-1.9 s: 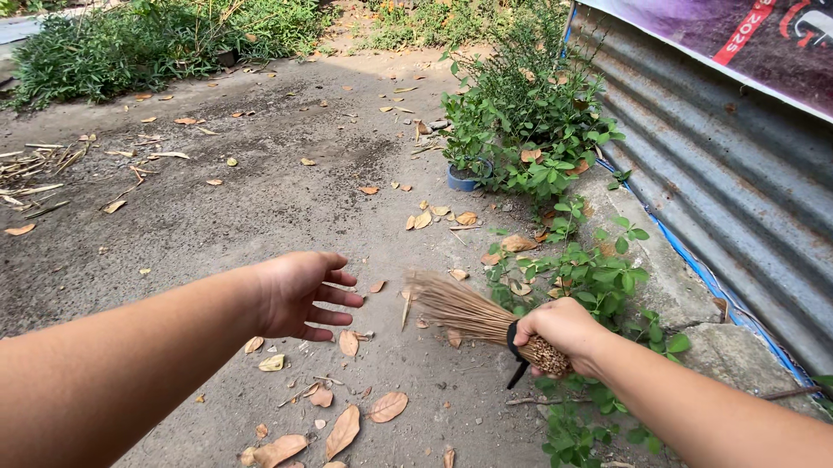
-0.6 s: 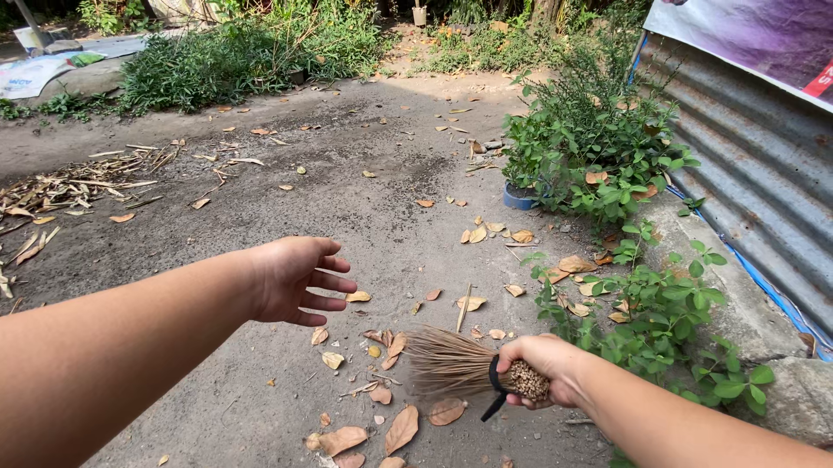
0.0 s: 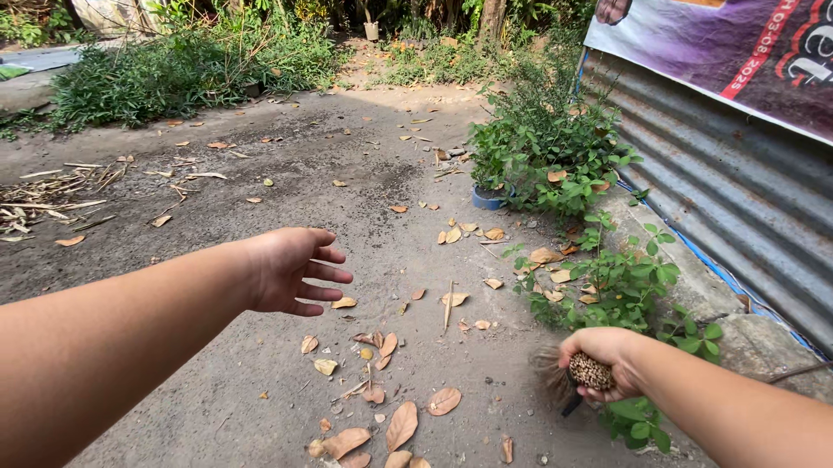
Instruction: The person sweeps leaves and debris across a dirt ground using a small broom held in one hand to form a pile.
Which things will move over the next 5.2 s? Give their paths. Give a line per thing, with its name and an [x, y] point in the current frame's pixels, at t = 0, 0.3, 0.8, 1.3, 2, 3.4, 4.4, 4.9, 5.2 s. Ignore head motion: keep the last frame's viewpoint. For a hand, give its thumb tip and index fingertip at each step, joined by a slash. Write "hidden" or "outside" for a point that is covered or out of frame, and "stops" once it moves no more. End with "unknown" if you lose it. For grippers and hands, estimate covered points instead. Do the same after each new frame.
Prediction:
small stick broom with black band: [577, 373] [528, 399] [582, 369] [476, 404] [433, 340] [388, 425] outside [374, 431] [360, 394]
dry leaves and debris: [377, 409] [410, 434] [384, 444] [399, 450] [383, 467] [383, 467] outside outside outside
left hand: [327, 238]/[339, 262] [346, 254]/[358, 280] [375, 268]/[385, 292] [321, 274]/[334, 302] [237, 300]/[261, 323] outside outside outside outside
right hand: [558, 366]/[571, 368] [526, 400]/[534, 402] [590, 371]/[595, 371] [497, 383]/[502, 392] [451, 304]/[436, 334] [401, 336]/[416, 365] [350, 447]/outside [372, 372]/[384, 380] [352, 387]/[365, 393]

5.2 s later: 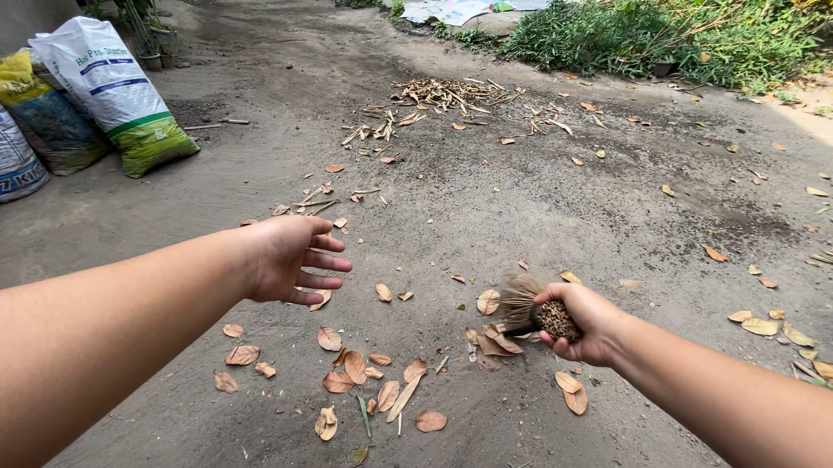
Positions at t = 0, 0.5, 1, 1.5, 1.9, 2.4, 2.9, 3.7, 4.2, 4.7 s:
small stick broom with black band: [538, 312] [430, 400] [537, 327] [346, 376] [447, 357] [413, 329] [335, 373] [310, 324] [298, 377] [309, 302]
dry leaves and debris: [404, 371] [441, 346] [436, 349] [483, 335] [437, 316] [478, 308] [475, 314] [296, 274] [233, 289] [230, 282]
left hand: [328, 226]/[338, 251] [312, 234]/[325, 261] [293, 238]/[307, 262] [262, 236]/[280, 261] [224, 257]/[243, 280] [257, 273]/[277, 296] [221, 287]/[244, 304] [193, 279]/[218, 297] outside/[51, 370] [43, 319]/[91, 335]
right hand: [537, 301]/[541, 316] [472, 351]/[471, 378] [523, 306]/[524, 318] [377, 337]/[373, 365] [479, 323]/[480, 339] [397, 310]/[401, 329] [355, 343]/[361, 362] [333, 290]/[334, 317] [329, 326]/[336, 346] [290, 286]/[300, 301]

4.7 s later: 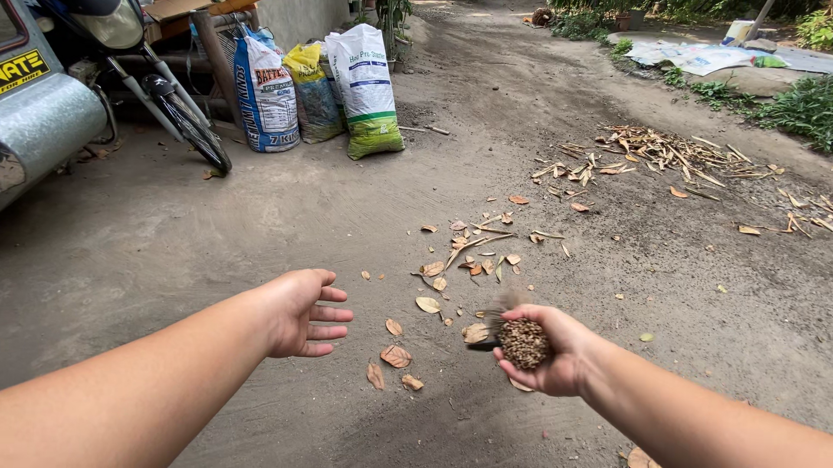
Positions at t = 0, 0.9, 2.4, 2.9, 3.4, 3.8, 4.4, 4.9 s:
small stick broom with black band: [518, 339] [640, 345] [521, 299] [406, 309] [566, 281] [494, 239] [407, 271] [492, 240]
dry leaves and debris: [449, 292] [474, 285] [460, 254] [470, 230] [466, 237] [454, 222] [481, 218] [449, 213]
left hand: [328, 277]/[347, 300] [401, 250]/[415, 272] [345, 226]/[362, 249] [337, 224]/[353, 245] [373, 203]/[386, 221] [356, 189]/[369, 207] [320, 185]/[335, 203] [326, 174]/[339, 192]
right hand: [506, 317]/[506, 334] [641, 326]/[641, 334] [509, 279]/[511, 294] [419, 290]/[419, 304] [576, 257]/[578, 267] [491, 223]/[487, 233] [427, 251]/[427, 266] [485, 224]/[489, 232]

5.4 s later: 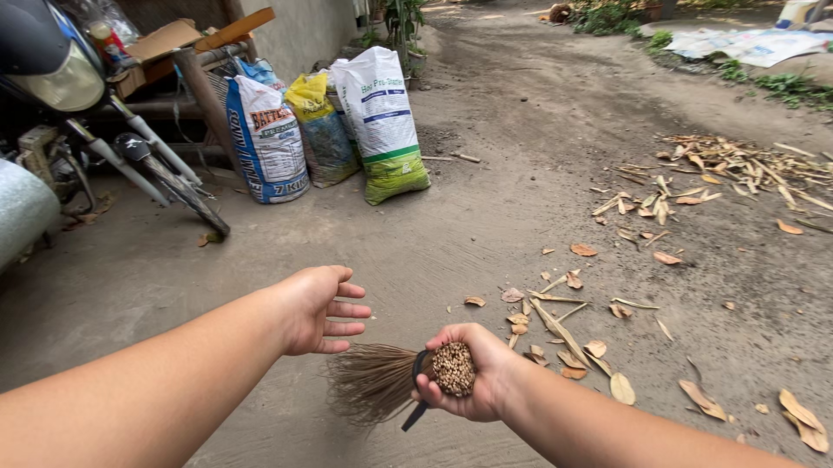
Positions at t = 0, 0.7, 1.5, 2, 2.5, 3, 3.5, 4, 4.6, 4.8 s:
small stick broom with black band: [406, 374] [717, 363] [471, 323] [627, 316] [467, 272] [619, 306] [649, 272] [466, 244] [580, 236] [518, 221]
dry leaves and debris: [560, 331] [594, 328] [587, 296] [555, 284] [599, 266] [602, 285] [581, 253] [603, 233] [543, 222] [626, 228]
left hand: [345, 275]/[362, 297] [444, 257]/[459, 279] [385, 229]/[397, 250] [407, 220]/[419, 242] [425, 212]/[436, 232] [456, 212]/[466, 230] [473, 198]/[483, 215] [417, 176]/[426, 192] [433, 167]/[441, 185] [443, 168]/[452, 186]
right hand: [430, 344]/[426, 363] [709, 342]/[709, 349] [499, 302]/[498, 312] [613, 295]/[620, 303] [491, 252]/[480, 270] [664, 286]/[658, 303] [640, 249]/[637, 268] [488, 222]/[483, 241] [573, 222]/[573, 233] [528, 212]/[526, 222]

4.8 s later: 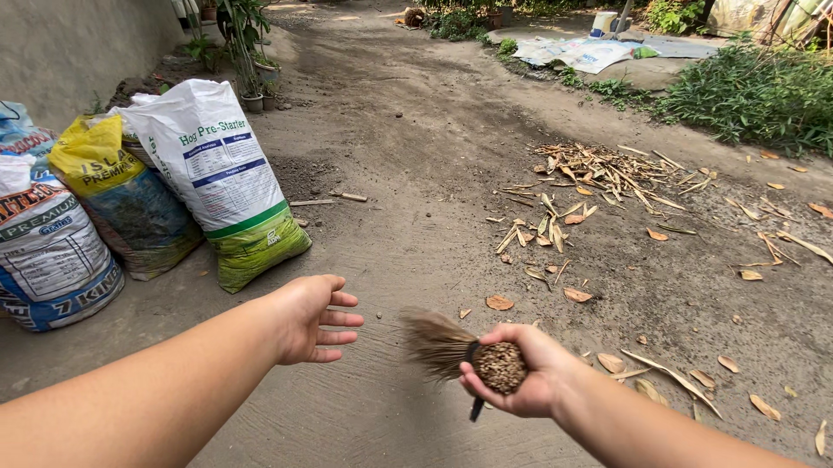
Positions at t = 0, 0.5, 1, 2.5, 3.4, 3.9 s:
small stick broom with black band: [469, 355] [516, 384] [689, 348] [594, 339] [781, 356] [554, 301]
dry leaves and debris: [631, 368] [547, 343] [632, 347] [702, 334] [669, 337] [672, 299]
left hand: [339, 282]/[356, 306] [382, 276]/[396, 297] [457, 260]/[469, 280] [505, 228]/[512, 247] [585, 221]/[592, 241] [500, 202]/[507, 220]
right hand: [482, 342]/[478, 351] [555, 356]/[549, 379] [680, 325]/[675, 335] [618, 317]/[612, 333] [761, 334]/[758, 343] [572, 282]/[570, 295]

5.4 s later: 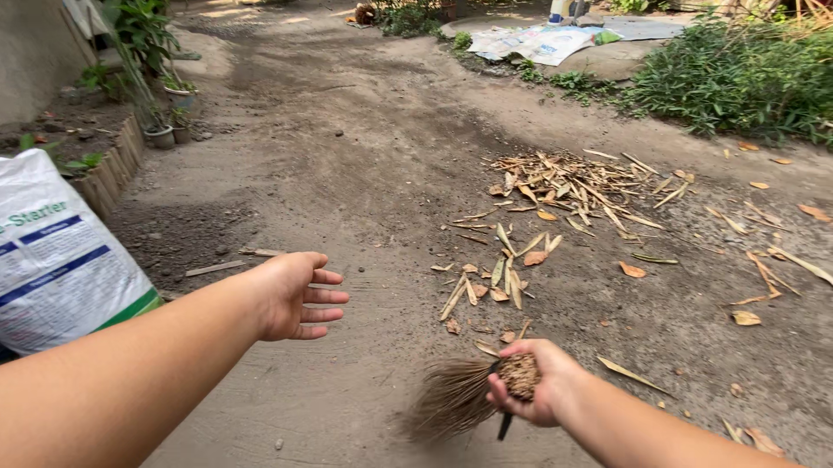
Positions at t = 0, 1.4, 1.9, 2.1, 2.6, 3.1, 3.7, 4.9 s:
small stick broom with black band: [482, 387] [591, 360] [566, 341] [486, 323] [545, 338] [607, 299] [489, 324] [496, 294]
dry leaves and debris: [492, 292] [497, 288] [514, 281] [510, 267] [512, 282] [534, 280] [531, 272] [568, 264]
left hand: [321, 261]/[340, 283] [382, 263]/[395, 285] [403, 255]/[417, 275] [397, 251]/[412, 271] [408, 248]/[421, 265] [448, 243]/[459, 260] [409, 236]/[421, 254] [423, 217]/[434, 233]
right hand: [502, 355]/[501, 375] [628, 335]/[625, 355] [555, 322]/[554, 325] [497, 313]/[489, 327] [585, 318]/[576, 338] [598, 279]/[595, 293] [510, 309]/[507, 329] [511, 283]/[510, 294]

